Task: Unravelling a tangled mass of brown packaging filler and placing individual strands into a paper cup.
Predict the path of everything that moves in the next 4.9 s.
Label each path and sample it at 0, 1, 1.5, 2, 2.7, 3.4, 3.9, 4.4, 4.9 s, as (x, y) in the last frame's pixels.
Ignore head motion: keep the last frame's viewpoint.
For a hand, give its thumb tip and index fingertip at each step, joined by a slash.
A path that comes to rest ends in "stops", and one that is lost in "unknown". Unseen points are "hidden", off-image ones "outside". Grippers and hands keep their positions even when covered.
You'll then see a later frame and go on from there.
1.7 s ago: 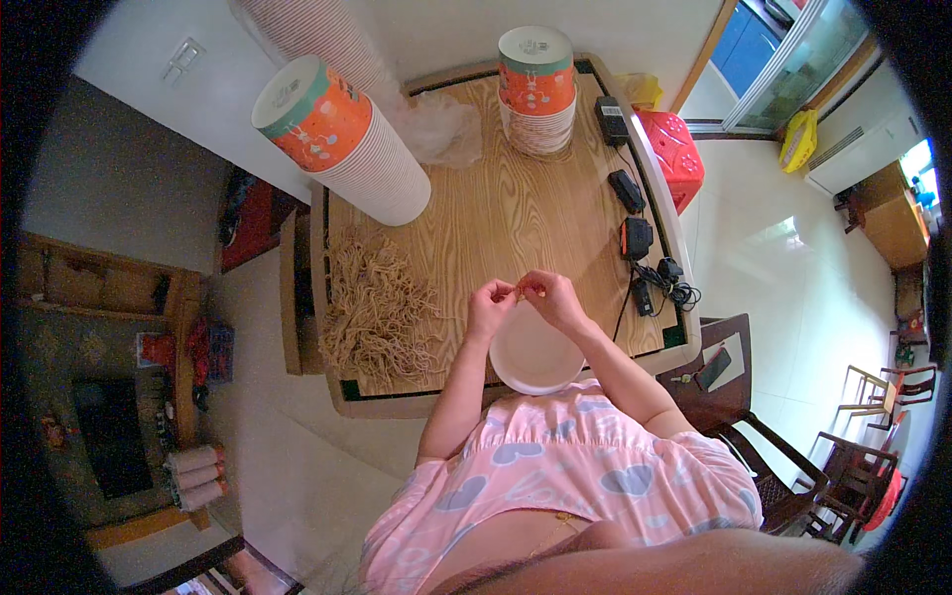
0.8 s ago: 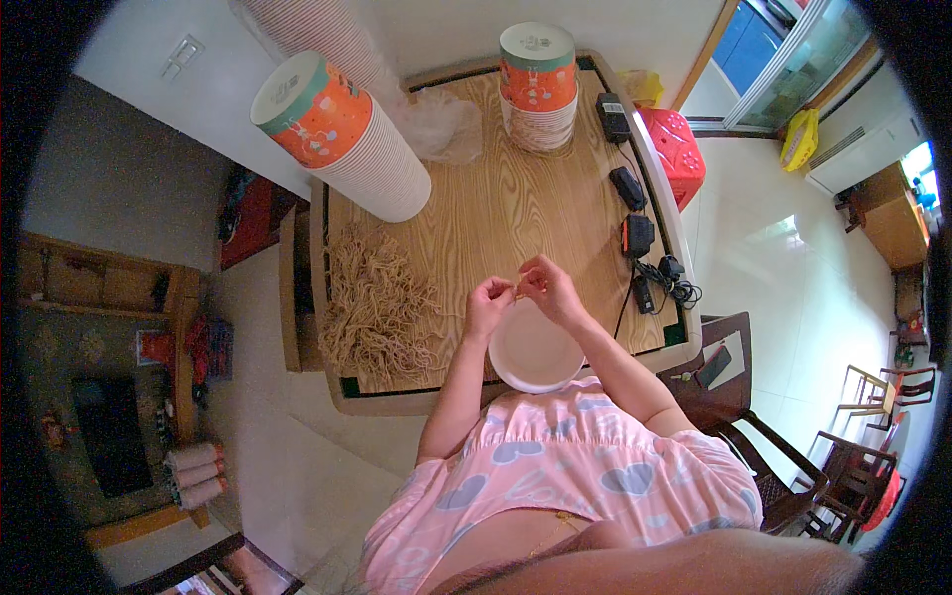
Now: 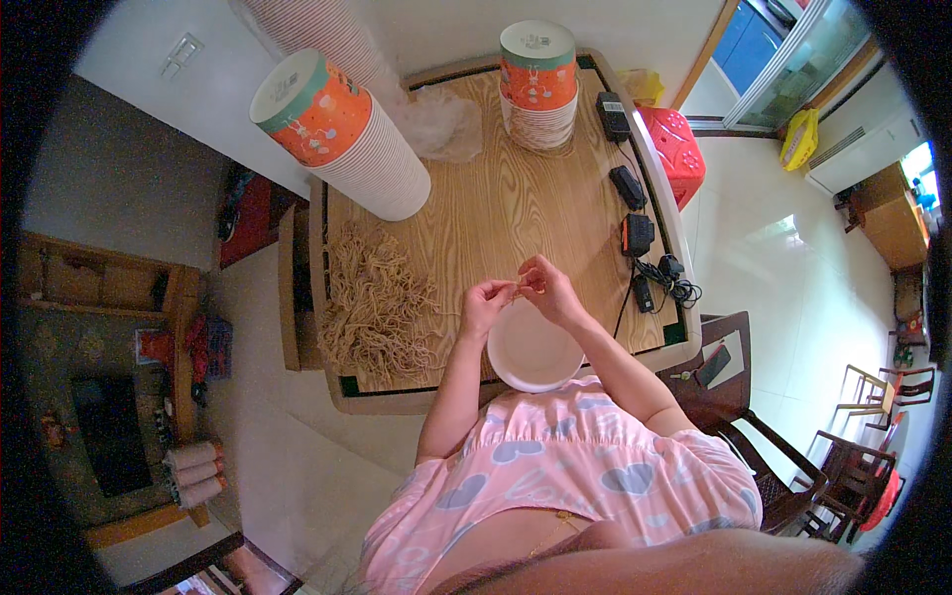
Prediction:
right hand: (522, 288)/(525, 274) (523, 287)/(526, 274) (522, 286)/(526, 274) (523, 288)/(529, 275) (523, 288)/(529, 274) (526, 295)/(528, 293) stops

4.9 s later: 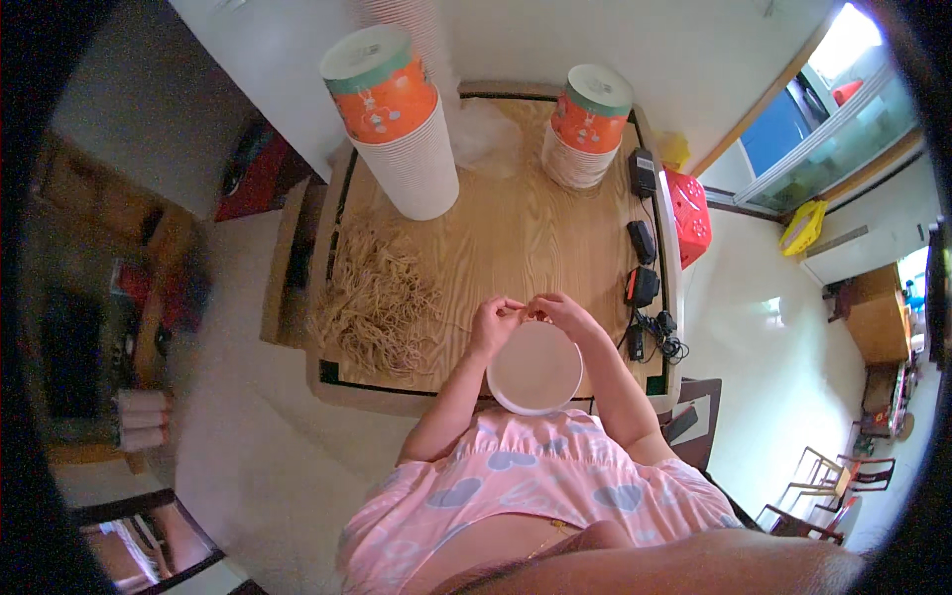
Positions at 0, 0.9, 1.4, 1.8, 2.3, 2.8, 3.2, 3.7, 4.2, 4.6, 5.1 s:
left hand: (520, 311)/(518, 306) (526, 315)/(524, 311) (524, 310)/(523, 310) (523, 312)/(521, 311) (529, 315)/(529, 313) (526, 312)/(528, 313) (527, 307)/(527, 309) (524, 298)/(519, 300) (536, 293)/(534, 292) (528, 297)/(526, 296) (518, 300)/(519, 292)
right hand: (532, 306)/(529, 316) (525, 317)/(533, 306) (532, 316)/(537, 313) (536, 317)/(539, 316) (539, 315)/(542, 315) (535, 313)/(539, 311) (536, 310)/(541, 309) (539, 308)/(542, 308) (541, 296)/(541, 302) (544, 297)/(544, 302) (545, 310)/(545, 315)

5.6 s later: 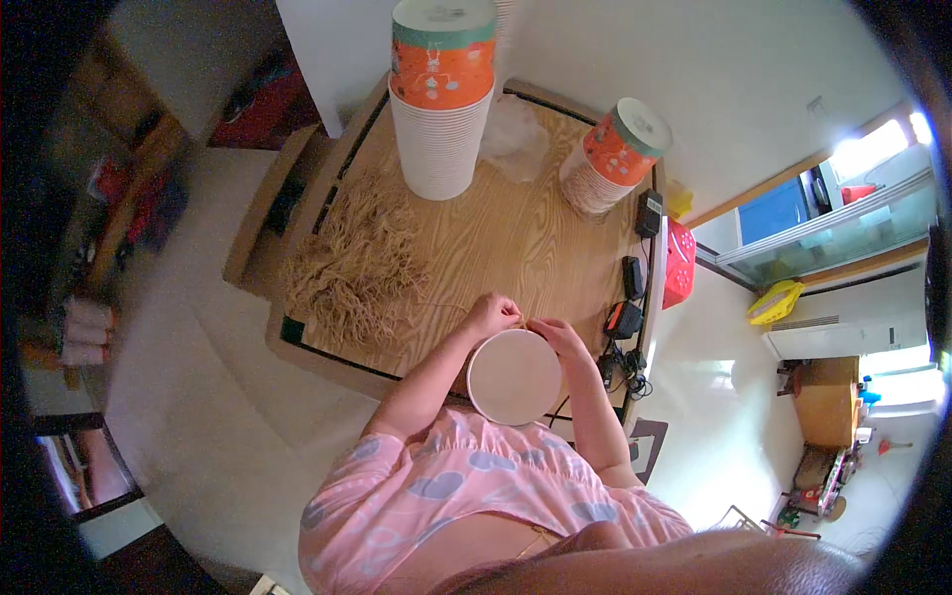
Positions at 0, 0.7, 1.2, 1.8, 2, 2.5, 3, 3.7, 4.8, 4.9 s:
large paper cup with white interior: (513, 376) (510, 382) (510, 376) (505, 379) (504, 379) (505, 379) (521, 327) (505, 371) stops
single brown paper strand: (467, 309) (459, 310) (523, 337) (523, 343) (521, 342) (521, 342) hidden hidden (527, 365) (520, 366)
left hand: (516, 317)/(515, 317) (510, 315)/(506, 312) (507, 327)/(510, 324) (514, 332)/(512, 330) (515, 333)/(514, 331) (515, 331)/(515, 329) (501, 309)/(499, 287) (482, 327)/(485, 326) (497, 389)/(496, 386) (481, 391)/(477, 386)
right hand: (532, 320)/(525, 328) (524, 330)/(521, 337) (531, 345)/(532, 339) (529, 351)/(533, 344) (528, 348)/(532, 338) (528, 346)/(529, 340) (562, 339)/(564, 333) (541, 317)/(542, 327) (566, 339)/(551, 341) (574, 332)/(561, 333)

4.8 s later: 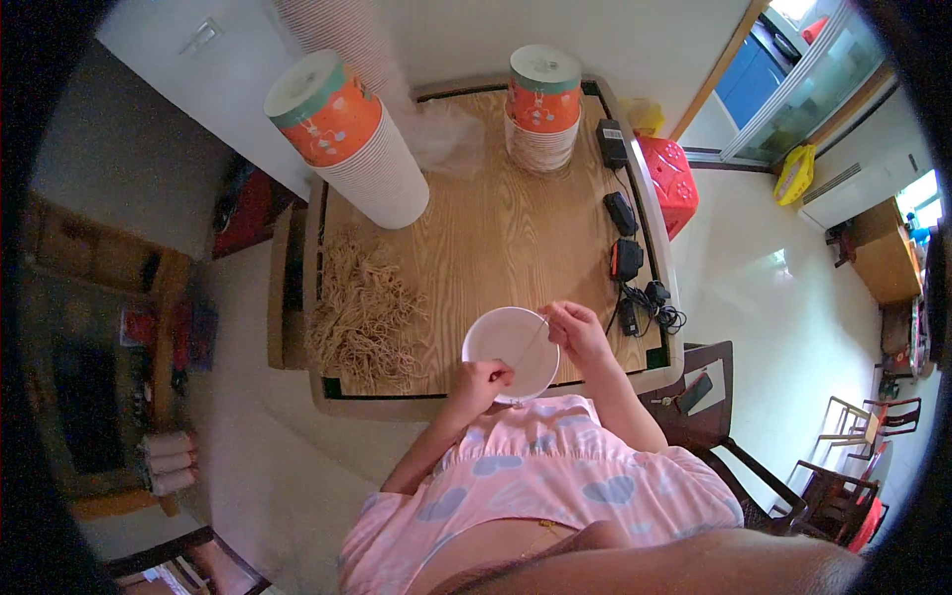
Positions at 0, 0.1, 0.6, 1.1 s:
left hand: (511, 376)/(511, 372) (499, 382)/(496, 378) (507, 378)/(501, 361) (526, 336)/(524, 331)
right hand: (554, 305)/(542, 313) (559, 296)/(547, 301) (552, 301)/(546, 299) (533, 332)/(529, 328)

